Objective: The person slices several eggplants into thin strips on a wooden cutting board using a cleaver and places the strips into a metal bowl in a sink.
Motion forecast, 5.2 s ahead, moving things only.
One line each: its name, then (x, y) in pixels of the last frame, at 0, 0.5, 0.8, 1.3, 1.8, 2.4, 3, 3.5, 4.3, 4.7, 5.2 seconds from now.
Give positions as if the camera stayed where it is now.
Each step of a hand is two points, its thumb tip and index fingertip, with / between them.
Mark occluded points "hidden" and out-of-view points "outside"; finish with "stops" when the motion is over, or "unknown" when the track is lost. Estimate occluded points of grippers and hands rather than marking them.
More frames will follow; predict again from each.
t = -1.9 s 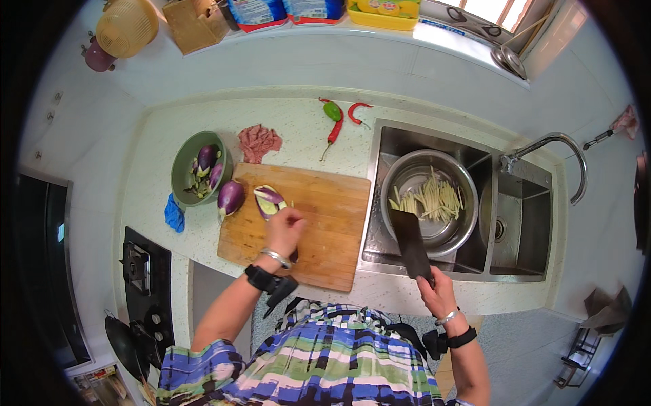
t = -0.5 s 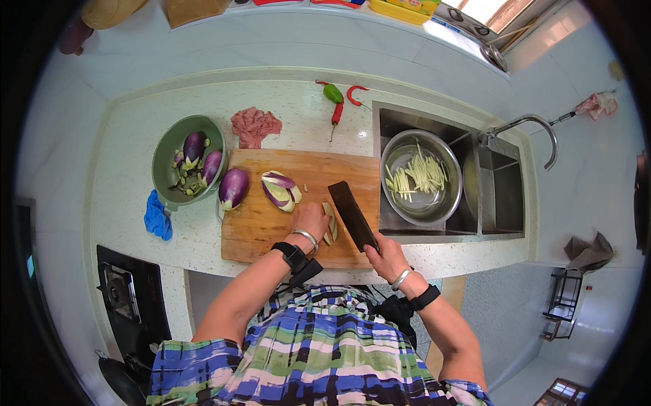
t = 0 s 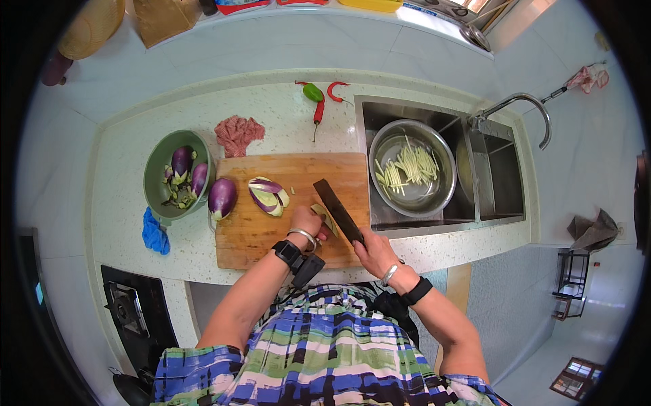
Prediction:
dark metal cleaver: (339, 211) (330, 216) (319, 210) (330, 214) (323, 210) (331, 215) (326, 206) (326, 214) (315, 209) (323, 218) (330, 199)
bunch of eggplant slices and strips: (323, 218) (326, 220) (325, 221) (328, 220) (326, 221) (332, 224) (328, 222) (314, 228) (313, 225) (316, 228) (323, 222)
left hand: (324, 215)/(325, 224) (318, 216)/(321, 221) (321, 216)/(325, 220) (324, 215)/(328, 221) (322, 212)/(326, 219) (325, 215)/(328, 222) (320, 216)/(323, 221) (309, 226)/(309, 237) (313, 226)/(317, 232) (315, 227)/(319, 231) (320, 224)/(322, 225)
right hand: (356, 242)/(358, 237) (354, 245)/(357, 240) (345, 238)/(349, 232) (354, 241)/(357, 237) (348, 235)/(351, 231) (352, 246)/(358, 243) (347, 234)/(351, 233) (346, 241)/(349, 238) (339, 238)/(344, 237) (346, 245)/(350, 242) (346, 229)/(349, 226)

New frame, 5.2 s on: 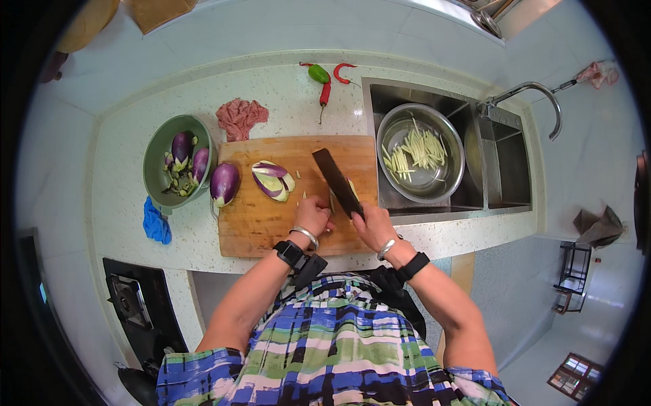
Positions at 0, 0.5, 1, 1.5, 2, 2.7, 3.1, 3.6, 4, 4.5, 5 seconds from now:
dark metal cleaver: (338, 183) (332, 199) (333, 198) (331, 198) (320, 189) (323, 195) (336, 181) (329, 196) (331, 179) (373, 182) (354, 193)
bunch of eggplant slices and strips: (330, 206) (308, 212) (321, 206) (324, 207) (326, 210) (334, 202) (328, 202) (337, 200) (324, 206) (338, 194) (339, 192)
left hand: (327, 208)/(328, 209) (308, 209)/(303, 220) (315, 203)/(315, 209) (313, 201)/(314, 209) (314, 202)/(316, 207) (315, 204)/(318, 207) (318, 201)/(318, 208) (315, 201)/(316, 204) (315, 201)/(318, 208) (327, 206)/(319, 203) (335, 197)/(323, 189)
right hand: (354, 213)/(357, 210) (352, 228)/(352, 223) (352, 228)/(356, 225) (352, 230)/(354, 224) (341, 219)/(346, 217) (342, 224)/(347, 224) (349, 213)/(352, 212) (348, 226)/(352, 223) (344, 208)/(346, 204) (383, 210)/(391, 219) (367, 219)/(372, 221)

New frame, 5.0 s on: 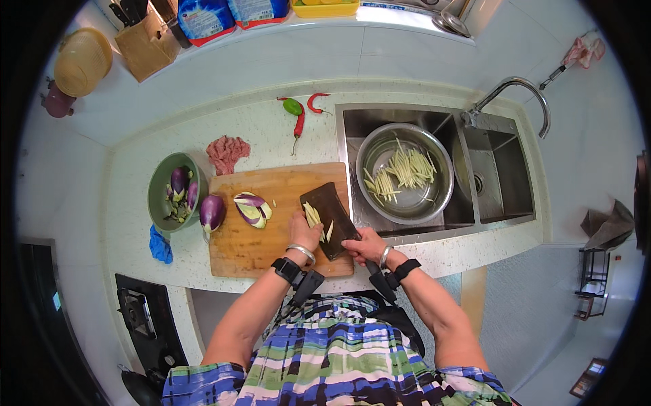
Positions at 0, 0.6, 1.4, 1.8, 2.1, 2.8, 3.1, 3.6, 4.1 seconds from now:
dark metal cleaver: (330, 219) (431, 179) (448, 176) (436, 176) (436, 180) (455, 191) (467, 202) (475, 206) (472, 204)
bunch of eggplant slices and strips: (315, 219) (408, 169) (409, 168) hidden hidden hidden hidden hidden hidden
few loose pale eggplant strips: hidden (341, 227) (341, 227) (341, 227) (344, 230) (409, 186) hidden hidden hidden
left hand: (317, 224)/(306, 217) (397, 182)/(384, 164) (320, 216)/(326, 211) (315, 235)/(325, 228) (312, 237)/(318, 229) (381, 203)/(385, 188) (357, 237)/(357, 236) (346, 243)/(348, 239) (349, 241)/(348, 239)
right hand: (343, 244)/(349, 245) (439, 213)/(442, 215) (448, 205)/(448, 214) (438, 206)/(440, 213) (439, 207)/(440, 215) (455, 222)/(454, 226) (465, 230)/(465, 235) (473, 233)/(473, 239) (470, 233)/(468, 236)

